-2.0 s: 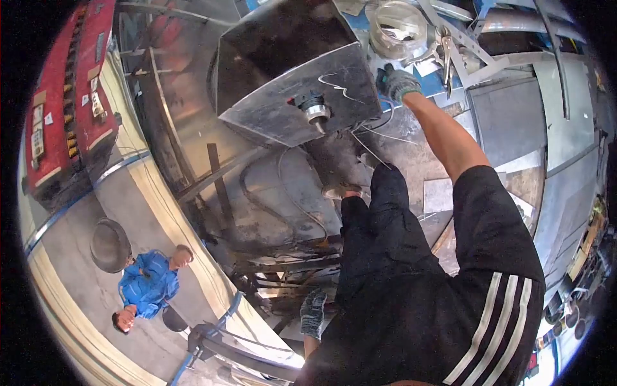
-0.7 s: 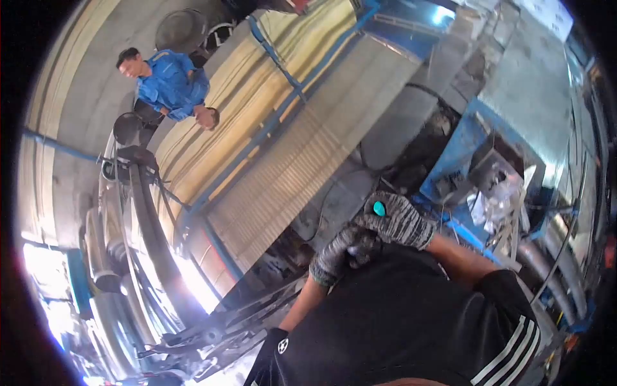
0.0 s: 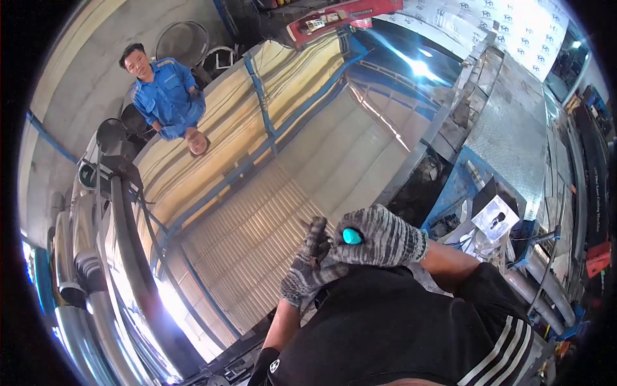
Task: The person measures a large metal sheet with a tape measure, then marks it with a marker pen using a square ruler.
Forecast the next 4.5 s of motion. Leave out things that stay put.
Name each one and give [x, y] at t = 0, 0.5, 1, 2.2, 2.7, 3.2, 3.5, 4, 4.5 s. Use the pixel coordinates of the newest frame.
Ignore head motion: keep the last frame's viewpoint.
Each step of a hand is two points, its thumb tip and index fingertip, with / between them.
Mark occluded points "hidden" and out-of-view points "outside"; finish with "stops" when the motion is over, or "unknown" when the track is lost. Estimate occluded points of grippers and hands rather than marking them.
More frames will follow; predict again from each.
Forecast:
tape measure with green blade: [322, 249] [309, 235] [342, 223] [364, 192] [381, 173] [357, 200] [309, 242] [295, 276] [286, 304]
teal marker pen: [352, 236] [300, 185] [363, 154] [428, 110] [426, 121] [428, 157] [429, 158] [413, 137] [411, 136]
left hand: [345, 266]/[325, 225] [317, 233]/[310, 214] [345, 207]/[353, 214] [379, 173]/[385, 182] [395, 157]/[399, 164] [363, 189]/[366, 195] [314, 242]/[312, 246] [294, 292]/[289, 288] [276, 319]/[269, 310]
right hand: [337, 251]/[342, 236] [295, 204]/[285, 179] [357, 155]/[354, 155] [421, 105]/[421, 111] [418, 116]/[418, 121] [432, 150]/[430, 141] [440, 144]/[435, 147] [417, 121]/[406, 127] [412, 124]/[407, 127]

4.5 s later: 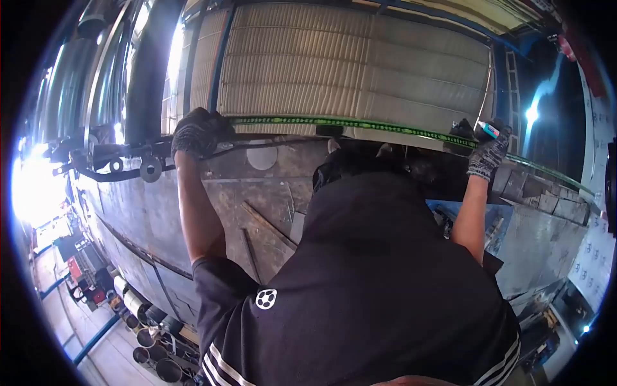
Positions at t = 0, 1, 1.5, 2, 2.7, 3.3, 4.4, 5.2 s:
tape measure with green blade: [218, 126] [192, 120] [179, 125] [178, 103] [300, 119] [314, 121] [320, 132] [316, 126]
teal marker pen: [490, 129] [496, 116] [498, 112] [528, 96] [538, 120] [573, 137] [588, 189] [584, 179]
left hand: [211, 131]/[214, 119] [203, 126]/[193, 124] [190, 124]/[186, 125] [188, 107]/[188, 107] [308, 124]/[300, 120] [328, 118]/[316, 118] [306, 133]/[293, 123] [317, 127]/[298, 119]
right hand: [503, 125]/[496, 120] [508, 118]/[494, 108] [510, 113]/[494, 101] [525, 101]/[503, 90] [485, 124]/[479, 114] [510, 117]/[505, 112] [521, 129]/[517, 122] [518, 125]/[513, 120]

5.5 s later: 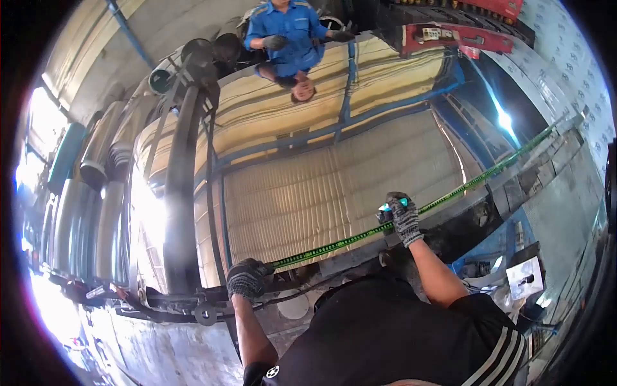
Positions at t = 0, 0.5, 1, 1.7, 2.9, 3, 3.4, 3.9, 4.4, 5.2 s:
teal marker pen: [397, 204] [378, 145] [343, 95] [379, 74] stops
right hand: [390, 199]/[388, 197] [384, 135]/[382, 141] [348, 100]/[345, 102] [401, 191]/[407, 172] [399, 197]/[408, 181] [399, 197]/[408, 181] unknown

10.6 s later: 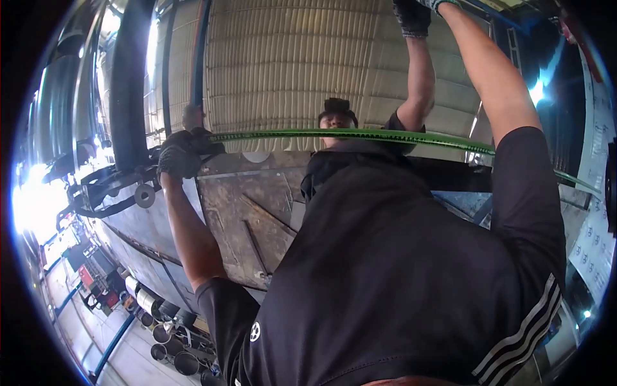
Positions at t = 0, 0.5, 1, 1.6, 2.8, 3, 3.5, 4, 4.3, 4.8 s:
tape measure with green blade: [201, 142] [201, 142] [202, 141] [222, 153] [267, 140] [270, 140] [257, 145] [245, 172] [397, 159] [445, 171]
teal marker pen: [436, 4] [482, 71] [508, 140] [511, 150] [529, 152] [530, 154] [536, 169] [572, 192] [594, 224] [580, 221]

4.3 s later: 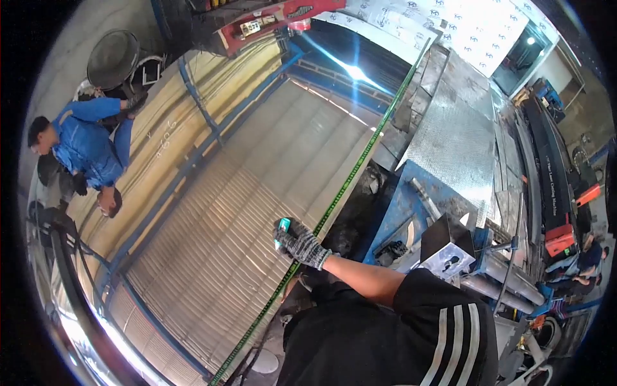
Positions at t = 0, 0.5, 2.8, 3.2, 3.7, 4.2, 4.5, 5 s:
tape measure with green blade: [260, 317] [277, 297] [249, 334] [231, 359] [241, 362] [225, 377] [229, 379] [233, 363]
teal marker pen: [281, 231] [359, 173] hidden hidden [276, 114] [351, 116] [340, 141] [343, 155]
left hand: [205, 372]/[213, 373] [213, 370]/[220, 370] [251, 332]/[258, 331] [223, 352]/[231, 356] [235, 351]/[240, 345] [214, 366]/[222, 366] [223, 366]/[236, 367] [227, 354]/[236, 354]
right hand: [276, 237]/[275, 226] [352, 171]/[350, 173] [380, 188]/[371, 188] [436, 106]/[430, 106] [264, 128]/[273, 127] [338, 117]/[336, 124] [326, 143]/[328, 148] [331, 151]/[330, 158]

